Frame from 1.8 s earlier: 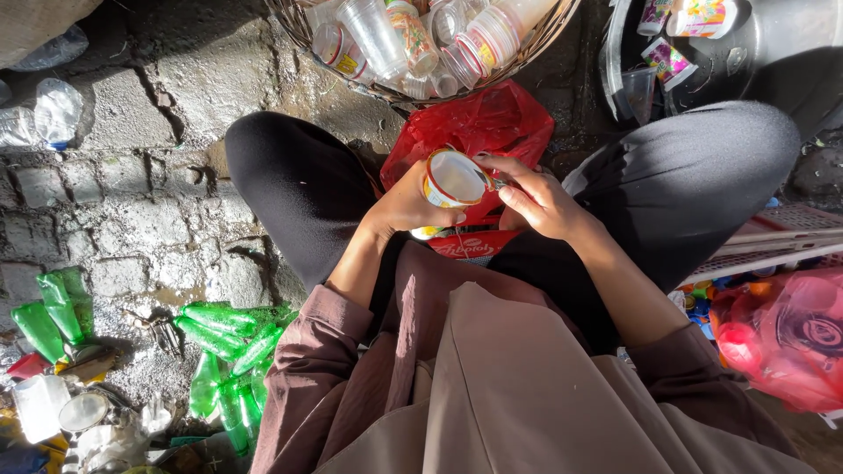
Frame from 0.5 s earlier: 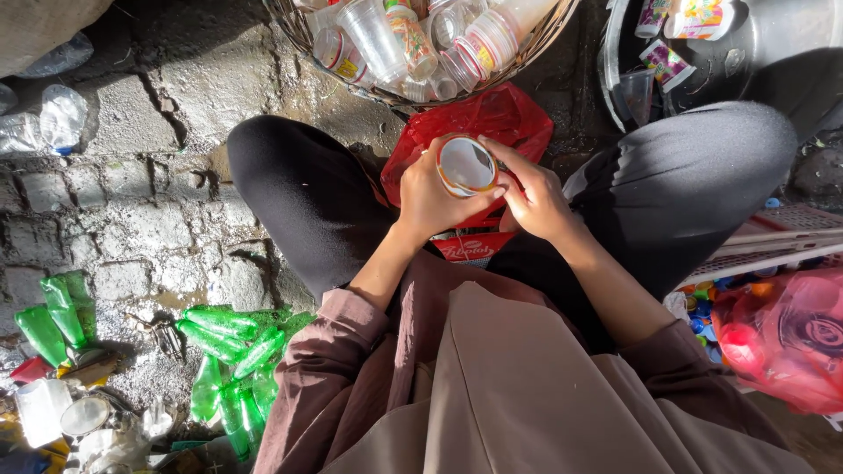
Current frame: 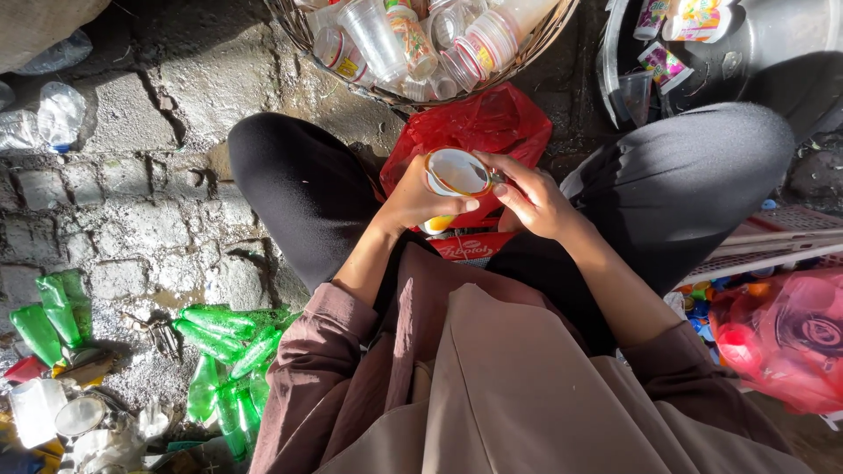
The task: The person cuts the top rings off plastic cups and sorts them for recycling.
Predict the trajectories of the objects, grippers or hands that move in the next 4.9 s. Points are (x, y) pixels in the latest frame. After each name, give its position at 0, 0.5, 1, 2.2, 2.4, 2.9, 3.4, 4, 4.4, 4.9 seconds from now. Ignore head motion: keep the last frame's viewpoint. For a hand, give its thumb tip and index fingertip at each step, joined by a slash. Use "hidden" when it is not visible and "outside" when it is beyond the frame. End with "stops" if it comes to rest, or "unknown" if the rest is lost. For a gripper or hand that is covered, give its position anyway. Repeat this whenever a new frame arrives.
yellow and white cup with orange rim: (454, 178) (461, 166) (458, 163) (455, 164) (455, 167) (463, 171) (457, 171) (454, 161) (442, 141) (444, 148)
red utility knife: (493, 176) (497, 170) (499, 166) (498, 168) (498, 169) (499, 169) (500, 173) (496, 161) (479, 159) (482, 164)
left hand: (477, 209)/(473, 179) (493, 188)/(464, 152) (474, 196)/(473, 159) (470, 202)/(469, 165) (468, 201)/(468, 163) (465, 203)/(463, 154) (468, 207)/(472, 172) (474, 197)/(465, 149) (462, 160)/(448, 157) (458, 166)/(468, 166)
right hand: (494, 187)/(476, 157) (491, 173)/(475, 148) (495, 179)/(489, 154) (504, 175)/(481, 148) (499, 176)/(479, 149) (499, 174)/(483, 154) (502, 176)/(477, 144) (496, 168)/(479, 148) (476, 170)/(472, 142) (480, 171)/(472, 142)

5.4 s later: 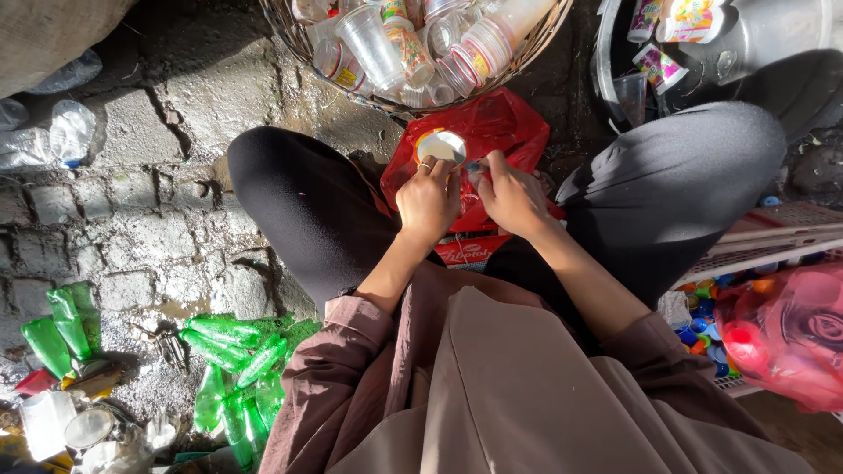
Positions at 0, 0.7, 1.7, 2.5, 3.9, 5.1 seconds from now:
yellow and white cup with orange rim: (440, 150) (451, 152) (445, 146) (440, 155) (674, 71) (731, 98)
red utility knife: (477, 167) (485, 162) (478, 170) (474, 164) (632, 139) (680, 134)
orange cup rim ring: hidden hidden hidden (440, 151) (441, 176) (441, 176)
left hand: (456, 177)/(452, 168) (458, 179)/(463, 175) (459, 178)/(458, 168) (447, 174)/(452, 168) (453, 163)/(439, 152) (445, 153)/(431, 142)
right hand: (481, 180)/(485, 163) (487, 170)/(485, 148) (488, 174)/(473, 143) (478, 172)/(482, 177) (691, 72)/(674, 77) (731, 94)/(742, 102)

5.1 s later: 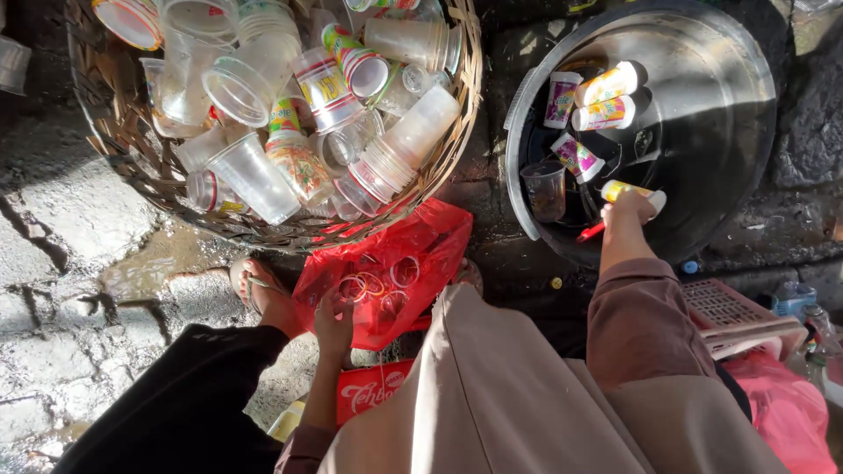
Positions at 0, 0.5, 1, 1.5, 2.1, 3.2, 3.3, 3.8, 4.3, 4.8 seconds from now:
yellow and white cup with orange rim: (632, 198) (549, 140) (613, 77) (524, 131) (663, 105) hidden hidden hidden hidden hidden
red utility knife: (593, 230) (556, 197) (582, 147) (547, 136) (632, 166) (607, 152) (577, 164) (548, 158) (517, 175) (535, 165)
purple printed cup: (577, 157) (528, 149) (590, 83) (523, 133) (645, 110) hidden hidden hidden hidden hidden
purple printed cup: (561, 100) (561, 100) (561, 100) (523, 135) (635, 113) hidden hidden hidden hidden hidden
yellow printed cup: (605, 115) (605, 115) (605, 115) (605, 115) (605, 115) (569, 113) (552, 121) hidden hidden hidden
yellow-orange printed cup: (607, 86) (607, 86) (607, 86) (607, 86) (607, 86) (527, 105) (514, 117) (504, 146) (495, 173) (515, 152)
left hand: (353, 302)/(337, 289) (356, 285)/(344, 276) (353, 296)/(344, 284) (354, 297)/(346, 285) (340, 317)/(330, 306) (340, 320)/(329, 308) (340, 321)/(330, 309) (336, 321)/(323, 313) (339, 313)/(327, 307) (333, 322)/(326, 312)
right hand: (631, 195)/(643, 200) (547, 148)/(548, 153) (600, 84)/(604, 88) (532, 159)/(534, 141) (658, 102)/(661, 113) (584, 104)/(596, 104) (557, 111)/(559, 117) (513, 130)/(521, 139) (506, 162)/(511, 160) (525, 102)/(517, 126)

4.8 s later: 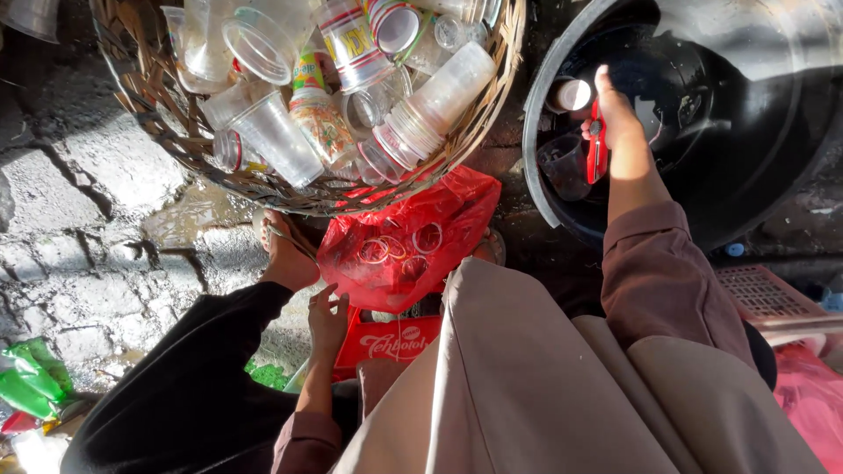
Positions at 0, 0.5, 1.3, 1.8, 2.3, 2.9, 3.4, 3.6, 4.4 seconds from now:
red utility knife: (595, 145) (586, 167) (647, 166) (387, 158) (380, 301) (426, 337) (403, 263) (413, 221) (389, 403)
clear plastic cup: (564, 167) (558, 176) (556, 231) stops
green printed cup: hidden hidden hidden hidden hidden hidden hidden (263, 282) (264, 406)
purple and white Ale-Ale cup: hidden hidden hidden hidden hidden (354, 403) (386, 330) (392, 283) hidden
red printed cup: hidden hidden hidden hidden hidden hidden (328, 274) (343, 237) (282, 301)
stack of clear cups with red print: (429, 112) (429, 112) (429, 112) (429, 112) (410, 189) (364, 250) (322, 352) stops
left hand: (346, 298)/(339, 286) (354, 296)/(343, 283) (362, 304)/(354, 290) (351, 328)/(343, 309) (356, 305)/(319, 264) (316, 314)/(240, 258) (339, 288)/(272, 237) (309, 300)/(227, 253) (297, 426)/(284, 421)
right hand: (600, 65)/(581, 94) (572, 173)/(585, 159) (627, 178)/(632, 182) (381, 88)/(383, 105) (353, 299)/(365, 314) (421, 334)/(411, 326) (369, 266)/(393, 270) (384, 219)/(398, 228) (364, 365)/(358, 352)

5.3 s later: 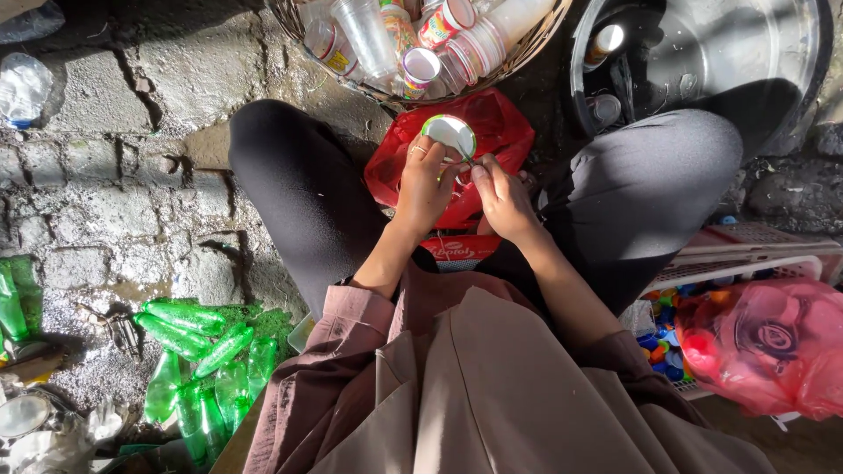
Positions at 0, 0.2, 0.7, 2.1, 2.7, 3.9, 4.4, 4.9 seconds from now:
green printed cup: (448, 140) (442, 135) (456, 171) (450, 170) (434, 141) (441, 151) (442, 164) (444, 144)
left hand: (467, 163)/(457, 159) (462, 156)/(451, 155) (458, 155)/(451, 154) (445, 153)/(441, 151) (452, 154)/(445, 161) (482, 187)/(449, 129) (447, 188)/(452, 146) (479, 172)/(461, 152)
right hand: (475, 171)/(472, 176) (475, 171)/(471, 180) (483, 170)/(475, 183) (480, 159)/(481, 172) (467, 166)/(471, 175) (493, 169)/(470, 155) (489, 181)/(482, 177) (485, 158)/(480, 170)

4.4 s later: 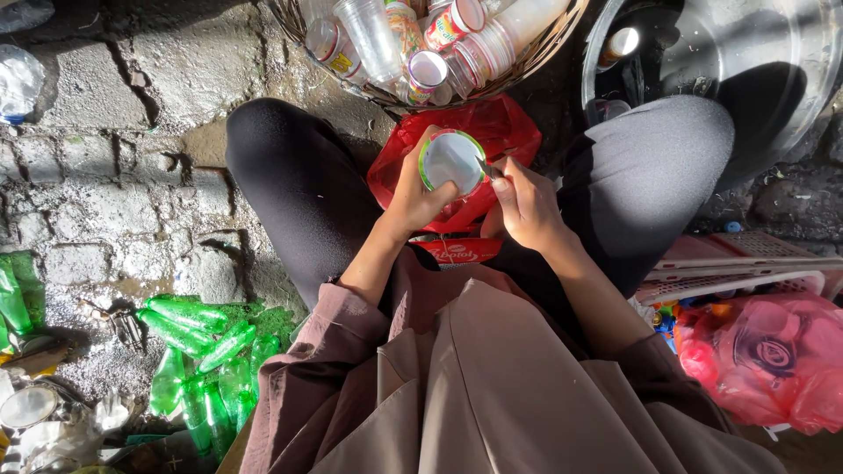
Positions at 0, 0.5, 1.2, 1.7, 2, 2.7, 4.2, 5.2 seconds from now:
red utility knife: (490, 170) (489, 158) (472, 159) (473, 168) (488, 158) (495, 155) (502, 172) (500, 164)
green printed cup: (452, 163) (455, 144) (443, 137) (447, 138) (459, 142) (458, 153) (462, 177) (465, 170)
left hand: (456, 187)/(462, 145) (489, 173)/(471, 152) (465, 157)/(461, 161) (462, 169)/(468, 172) (475, 163)/(470, 169) (482, 183)/(460, 137) (475, 220)/(477, 177) (480, 205)/(479, 171)
right hand: (499, 181)/(491, 178) (495, 159)/(489, 170) (480, 162)/(476, 171) (477, 163)/(481, 175) (487, 162)/(487, 161) (503, 163)/(481, 140) (507, 182)/(482, 156) (499, 181)/(489, 148)

